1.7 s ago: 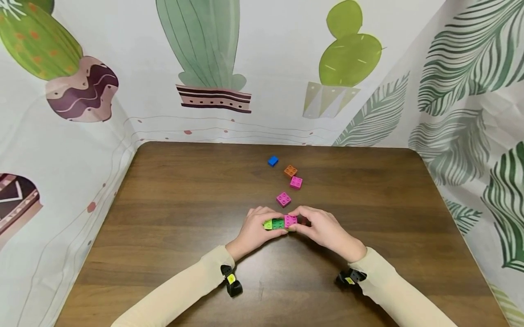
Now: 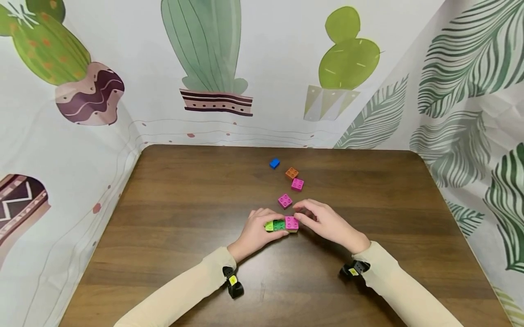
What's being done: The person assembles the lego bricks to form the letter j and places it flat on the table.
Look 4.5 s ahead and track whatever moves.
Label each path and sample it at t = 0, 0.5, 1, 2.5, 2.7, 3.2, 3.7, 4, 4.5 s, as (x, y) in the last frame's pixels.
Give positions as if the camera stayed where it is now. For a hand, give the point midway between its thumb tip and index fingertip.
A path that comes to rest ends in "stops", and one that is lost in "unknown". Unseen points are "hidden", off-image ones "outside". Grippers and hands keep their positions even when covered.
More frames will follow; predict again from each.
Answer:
right hand: (295, 214) (299, 207) (300, 198) (299, 183) (298, 184) (297, 185) (299, 187) stops

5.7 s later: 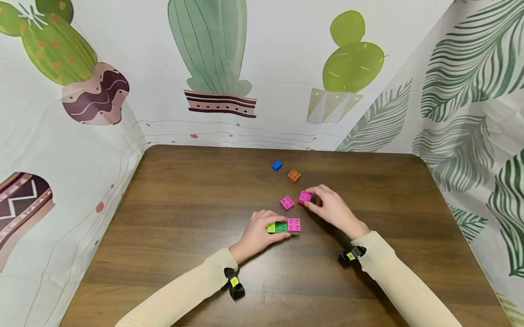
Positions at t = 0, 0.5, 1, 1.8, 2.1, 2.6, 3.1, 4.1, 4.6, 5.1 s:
pink square lego brick: (305, 196) (306, 198) (306, 201) (306, 205) (305, 208) (303, 213) (298, 219) (295, 220) stops
right hand: (307, 198) (307, 200) (307, 203) (306, 208) (305, 210) (303, 217) (299, 222) (295, 223) stops

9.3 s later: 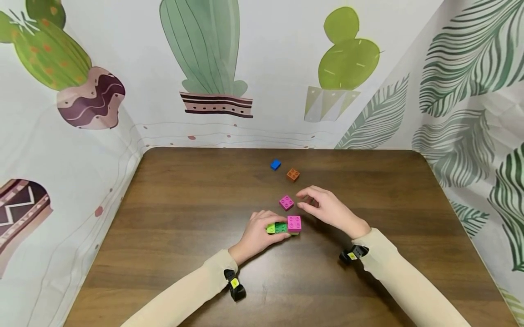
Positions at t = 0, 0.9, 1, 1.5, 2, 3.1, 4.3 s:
pink square lego brick: (287, 202) (287, 202) (287, 202) (287, 203) (292, 203) (301, 210) (303, 209)
right hand: (299, 202) (291, 202) (290, 202) (289, 203) (295, 204) (304, 212) (306, 212)

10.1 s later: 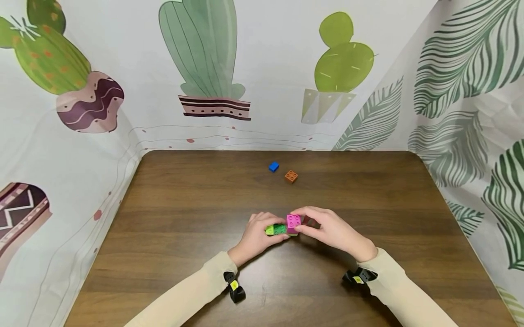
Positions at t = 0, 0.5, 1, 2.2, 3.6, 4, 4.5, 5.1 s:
orange square lego brick: (292, 176) (292, 176) (292, 176) (292, 176) (291, 176) (290, 176) (292, 180) (296, 186)
right hand: (294, 224) (300, 219) (305, 205) (302, 181) (292, 177) (291, 177) (292, 180) (298, 186)

